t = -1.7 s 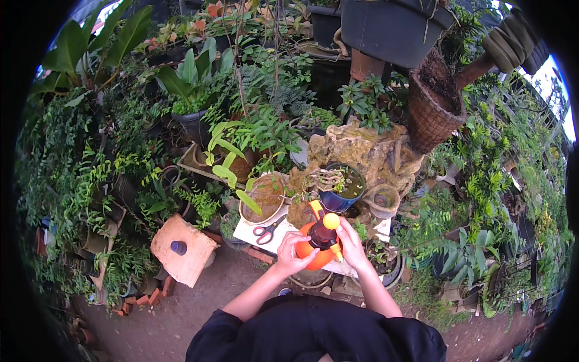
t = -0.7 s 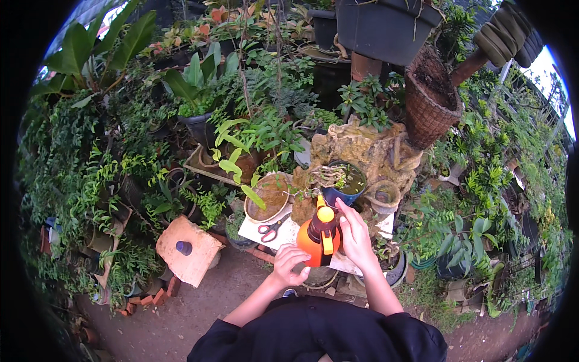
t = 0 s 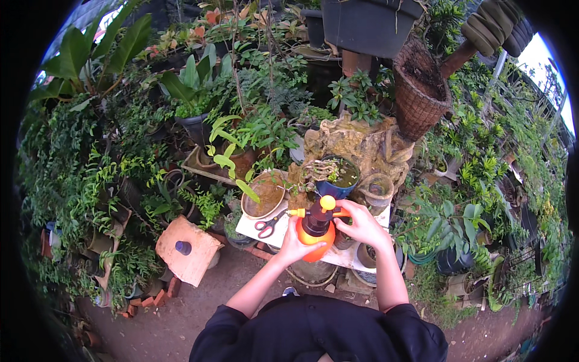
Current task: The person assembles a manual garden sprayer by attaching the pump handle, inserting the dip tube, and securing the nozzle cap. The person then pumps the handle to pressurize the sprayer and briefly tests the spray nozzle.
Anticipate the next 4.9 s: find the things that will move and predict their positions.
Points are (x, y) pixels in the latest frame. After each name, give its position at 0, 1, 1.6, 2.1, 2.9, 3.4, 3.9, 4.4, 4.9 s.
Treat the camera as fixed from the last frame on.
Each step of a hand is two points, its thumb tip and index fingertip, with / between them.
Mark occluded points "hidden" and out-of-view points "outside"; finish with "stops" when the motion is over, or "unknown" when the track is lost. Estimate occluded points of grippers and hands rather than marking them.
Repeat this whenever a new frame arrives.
black sprayer pump head with orange plunger and dip tube: (318, 218) (372, 163) (381, 155) (332, 205) (295, 244) (263, 252) (219, 269) (228, 284) (220, 275)
left hand: (324, 245)/(299, 214) (323, 232)/(315, 210) (280, 220)/(278, 178) (257, 215)/(261, 200) (214, 254)/(215, 238) (191, 262)/(174, 256) (151, 263)/(142, 253) (129, 257)/(156, 262) (118, 276)/(141, 271)
right hand: (337, 223)/(333, 201) (391, 166)/(397, 155) (402, 164)/(399, 162) (363, 204)/(352, 200) (359, 230)/(352, 228) (339, 236)/(334, 237) (270, 262)/(268, 263) (281, 274)/(278, 273) (272, 256)/(269, 255)

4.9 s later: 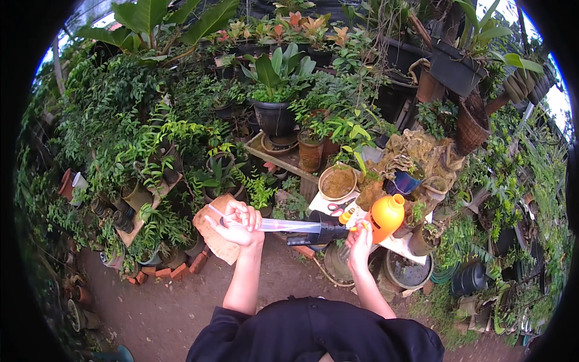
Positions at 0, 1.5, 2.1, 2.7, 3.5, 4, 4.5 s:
black sprayer pump head with orange plunger and dip tube: (326, 228) (322, 235) (314, 225) (328, 231) (338, 239) (332, 234) (343, 221)
left hand: (201, 217)/(240, 213) (248, 204)/(258, 202) (234, 204)/(234, 190) (254, 202)/(262, 190) (344, 243)/(334, 226) (351, 260)/(338, 250) (304, 220)/(320, 213)
right hand: (361, 223)/(357, 223) (340, 236)/(337, 236) (376, 226)/(373, 229) (348, 234)/(344, 235) (323, 239)/(316, 239) (330, 237)/(326, 236) (356, 217)/(354, 216)

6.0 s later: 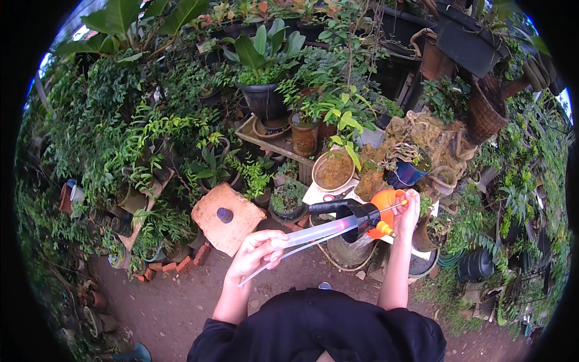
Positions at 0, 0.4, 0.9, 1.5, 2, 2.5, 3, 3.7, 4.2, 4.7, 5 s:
orange sprayer bottle: (384, 210) (384, 210) (384, 210) (384, 210) (384, 210) (384, 210) (384, 210) (392, 209) (384, 214) (385, 208) (397, 203)
black sprayer pump head with orange plunger and dip tube: (359, 220) (358, 218) (355, 221) (354, 222) (351, 223) (310, 232) (311, 219) (291, 225) (263, 238) (269, 238) (307, 230)
left hand: (274, 244)/(287, 236) (286, 245)/(299, 240) (283, 251)/(294, 247) (283, 256)/(293, 251) (271, 248)/(282, 243) (277, 208)/(295, 205) (286, 196)/(290, 205) (271, 210)/(277, 210) (243, 234)/(251, 228) (249, 232)/(257, 227) (287, 217)/(295, 213)
right hand: (406, 192)/(407, 192) (382, 198)/(383, 197) (393, 194)/(394, 194) (382, 198)/(382, 199) (367, 207)/(366, 209) (331, 240)/(329, 240) (353, 242)/(358, 231) (399, 222)/(409, 197) (378, 219)/(386, 203) (379, 213)/(387, 197) (383, 225)/(398, 195)

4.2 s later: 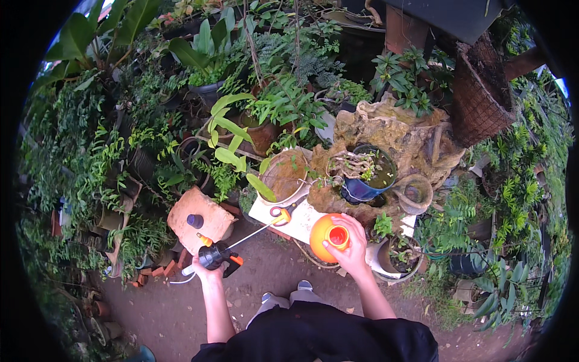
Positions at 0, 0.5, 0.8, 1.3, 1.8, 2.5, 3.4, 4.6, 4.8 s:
orange sprayer bottle: (330, 238) (328, 235) (330, 241) (296, 311) (296, 311) (303, 291) (309, 280) (316, 269) (314, 269)
black sprayer pump head with orange plunger and dip tube: (214, 254) (219, 255) (245, 254) (330, 256) (419, 235) (413, 213) (350, 208) (345, 218) (344, 215)
left hand: (195, 252)/(202, 245) (199, 251)/(207, 245) (221, 242)/(231, 236) (285, 217)/(319, 218) (303, 232)/(314, 212) (340, 244)/(344, 213) (350, 238)/(340, 200) (349, 232)/(335, 202) (349, 235)/(336, 203)
right hand: (324, 244)/(334, 223) (325, 236)/(335, 216) (321, 257)/(341, 222) (316, 282)/(348, 242) (409, 251)/(435, 212) (400, 231)/(429, 185) (346, 222)/(361, 205) (346, 234)/(348, 202) (342, 231)/(352, 203)

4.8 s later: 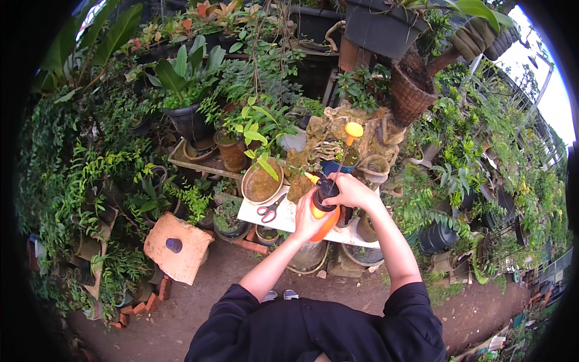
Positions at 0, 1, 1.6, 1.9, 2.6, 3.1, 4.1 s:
left hand: (331, 214)/(315, 190) (328, 219)/(314, 195) (328, 216)/(309, 192) (329, 215)/(309, 190) (325, 229)/(307, 193) (325, 229)/(307, 193) unknown
right hand: (328, 205)/(330, 183) (317, 202)/(336, 184) (347, 195)/(349, 166) (339, 214)/(338, 181) (345, 208)/(348, 173) (350, 194)/(343, 174) (349, 179)/(338, 164)

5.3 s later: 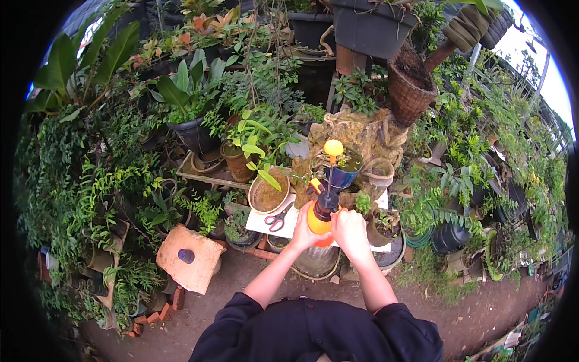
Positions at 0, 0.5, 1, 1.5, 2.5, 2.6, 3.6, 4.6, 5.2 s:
left hand: (331, 234)/(311, 201) (340, 224)/(322, 196) (338, 225)/(330, 198) (321, 220)/(313, 193) (334, 228)/(321, 200) (334, 228)/(320, 200) (335, 226)/(323, 196) stops
right hand: (333, 215)/(342, 221) (337, 212)/(346, 221) (337, 209)/(345, 223) (346, 204)/(343, 186) (318, 171)/(325, 175) (314, 181)/(322, 184) (327, 160)/(335, 166) (323, 173)/(330, 180) (336, 153)/(342, 162)

